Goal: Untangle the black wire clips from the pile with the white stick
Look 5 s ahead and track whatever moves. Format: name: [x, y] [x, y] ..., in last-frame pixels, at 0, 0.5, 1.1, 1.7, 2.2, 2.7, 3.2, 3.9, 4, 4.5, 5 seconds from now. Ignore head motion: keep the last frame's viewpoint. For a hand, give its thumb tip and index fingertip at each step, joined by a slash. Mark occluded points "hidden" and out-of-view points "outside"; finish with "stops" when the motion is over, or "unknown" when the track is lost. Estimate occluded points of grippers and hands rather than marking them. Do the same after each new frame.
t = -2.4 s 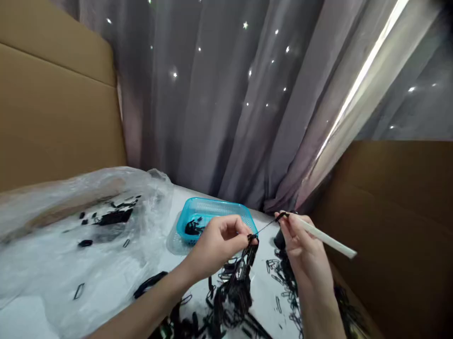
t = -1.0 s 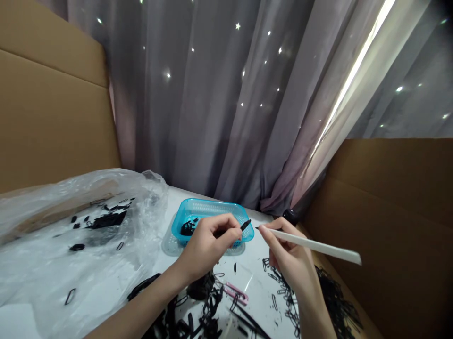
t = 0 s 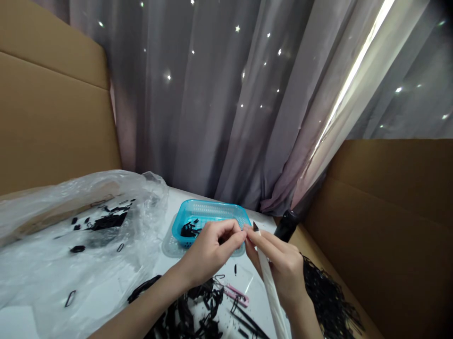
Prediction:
white stick tool: [270, 282] [286, 284] [284, 287] [307, 265] [302, 271] [306, 280] [313, 289] [309, 293] [306, 292] [291, 267] [316, 267]
tangled bunch of black wire clips: [202, 298] [205, 302] [203, 304] [217, 316] [222, 302] stops
small black clip piece: [244, 229] [246, 238] [258, 234] [269, 230] [260, 237] [260, 239] [259, 241] [258, 251] [257, 250] [265, 240] [272, 230]
left hand: [245, 232]/[232, 249] [243, 237]/[231, 253] [243, 239]/[231, 254] [258, 246]/[247, 265] [256, 242]/[258, 240] [254, 244]/[255, 250] [257, 243]/[257, 243] [249, 246]/[254, 252] [247, 245]/[254, 253] [245, 241]/[251, 248] [251, 246]/[258, 253]
right hand: [250, 243]/[238, 230] [251, 244]/[242, 236] [246, 241]/[245, 256] [275, 221]/[267, 231] [265, 232]/[264, 249] [263, 239]/[261, 257] [265, 236]/[262, 257] [261, 239]/[258, 261] [260, 240]/[256, 260] [250, 235]/[251, 254] [274, 224]/[273, 239]

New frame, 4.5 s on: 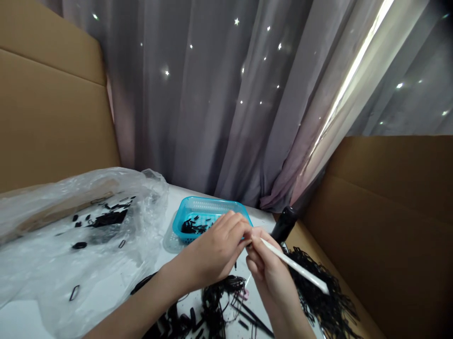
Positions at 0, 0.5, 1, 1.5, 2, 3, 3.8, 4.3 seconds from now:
white stick tool: [290, 262] [314, 261] [306, 263] [280, 276] [274, 280] [279, 281] [302, 281] [289, 290]
small black clip piece: [264, 235] [271, 226] [261, 230] [252, 222] [249, 227] [249, 227] [256, 236] [251, 243]
left hand: [245, 237]/[251, 243] [251, 242]/[258, 248] [253, 233]/[254, 244] [251, 229]/[250, 236] [256, 241]/[245, 247] [251, 231]/[245, 246] [257, 242]/[247, 260] [253, 245]/[235, 260]
right hand: [250, 231]/[251, 249] [273, 220]/[272, 234] [265, 222]/[256, 232] [263, 233]/[259, 222] [258, 242]/[252, 229] [252, 234]/[249, 232] [269, 244]/[264, 236] [261, 251]/[253, 254]

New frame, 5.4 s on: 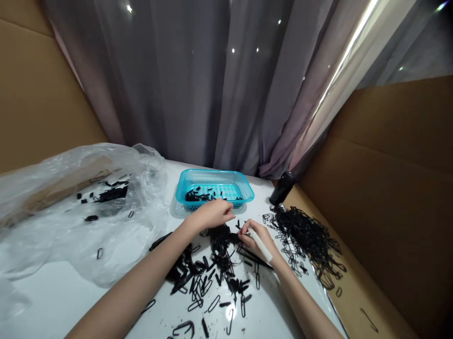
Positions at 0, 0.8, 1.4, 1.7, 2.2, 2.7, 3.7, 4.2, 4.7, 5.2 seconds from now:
white stick tool: [259, 243] [255, 248] [259, 248] [253, 254] [244, 256] [242, 257] [255, 244] [264, 236] [244, 266] [242, 274]
tangled bunch of black wire clips: [222, 243] [216, 251] [220, 247] [217, 246] [217, 248] [217, 248] [217, 245] [218, 243] [215, 248] [214, 250]
left hand: [234, 216]/[228, 221] [222, 240]/[222, 239] [223, 236]/[220, 244] [222, 234]/[222, 241] [221, 232]/[221, 239] [221, 232]/[222, 240] [218, 231]/[214, 238] [216, 230]/[213, 236] [220, 231]/[219, 240] [218, 232]/[215, 241]
right hand: [241, 235]/[244, 235] [231, 235]/[240, 236] [241, 224]/[237, 229] [234, 232]/[232, 227] [226, 240]/[220, 237] [225, 240]/[219, 240] [238, 226]/[234, 227] [246, 220]/[246, 225] [225, 244]/[216, 237] [224, 246]/[214, 242]

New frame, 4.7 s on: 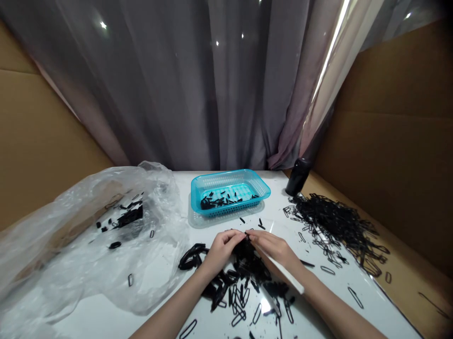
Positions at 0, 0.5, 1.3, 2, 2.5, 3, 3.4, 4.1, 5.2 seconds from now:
white stick tool: [281, 268] [281, 277] [290, 247] [283, 266] [290, 231] [285, 233] [292, 248] [280, 258] [282, 255]
tangled bunch of black wire clips: [246, 255] [245, 257] [249, 255] [246, 256] [250, 257] [249, 257] [248, 257] [247, 268] [249, 270]
left hand: [245, 235]/[246, 244] [244, 236]/[242, 246] [244, 240]/[242, 247] [246, 231]/[246, 247] [250, 238]/[250, 249] [245, 238]/[239, 251] [242, 235]/[237, 249] [250, 252]/[239, 260] [255, 251]/[254, 255]
right hand: [254, 247]/[243, 242] [254, 250]/[243, 248] [264, 227]/[259, 227] [254, 246]/[246, 245] [268, 223]/[270, 228] [262, 228]/[265, 234] [270, 220]/[259, 218] [250, 239]/[255, 257] [253, 244]/[263, 263]

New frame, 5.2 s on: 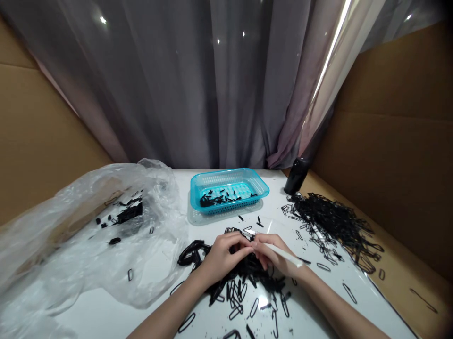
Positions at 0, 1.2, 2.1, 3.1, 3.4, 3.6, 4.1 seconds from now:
white stick tool: [280, 251] [276, 250] [284, 257] [283, 245] [265, 272] [265, 270] [272, 258]
tangled bunch of black wire clips: [247, 266] [250, 267] [253, 264] [243, 253] [238, 250] [240, 251] [245, 250]
left hand: [253, 248]/[252, 252] [255, 245]/[253, 254] [251, 244]/[249, 250] [235, 228]/[228, 246] [229, 224]/[224, 231] [239, 231]/[235, 240] [248, 242]/[249, 244]
right hand: [252, 241]/[261, 259] [253, 233]/[257, 252] [261, 226]/[269, 242] [264, 221]/[262, 224] [243, 266]/[250, 260] [249, 263]/[256, 258] [258, 251]/[265, 245]

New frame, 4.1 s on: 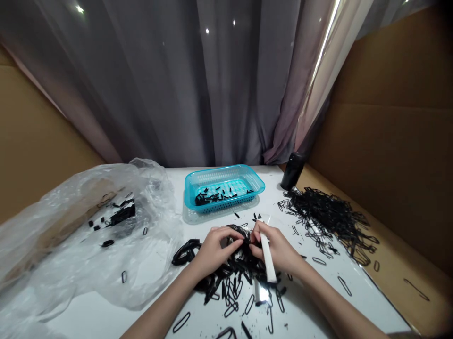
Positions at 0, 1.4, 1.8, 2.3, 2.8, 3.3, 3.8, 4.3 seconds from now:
white stick tool: [267, 255] [305, 224] [305, 219] [302, 218] [306, 219] [309, 220] [309, 219] [284, 242]
tangled bunch of black wire clips: [240, 248] [260, 222] [262, 222] [259, 223] [261, 221] [262, 222] [261, 223] [244, 243]
left hand: [242, 240]/[244, 241] [245, 244]/[242, 233] [249, 251]/[245, 253] [246, 246]/[239, 243] [242, 239]/[236, 232] [240, 233]/[236, 239] [235, 229]/[233, 238] [220, 224]/[225, 220]
right hand: [253, 248]/[260, 243] [276, 209]/[280, 206] [280, 206]/[284, 202] [280, 207]/[285, 203] [282, 207]/[288, 204] [283, 206]/[291, 203] [282, 207]/[290, 206] [257, 225]/[265, 230]

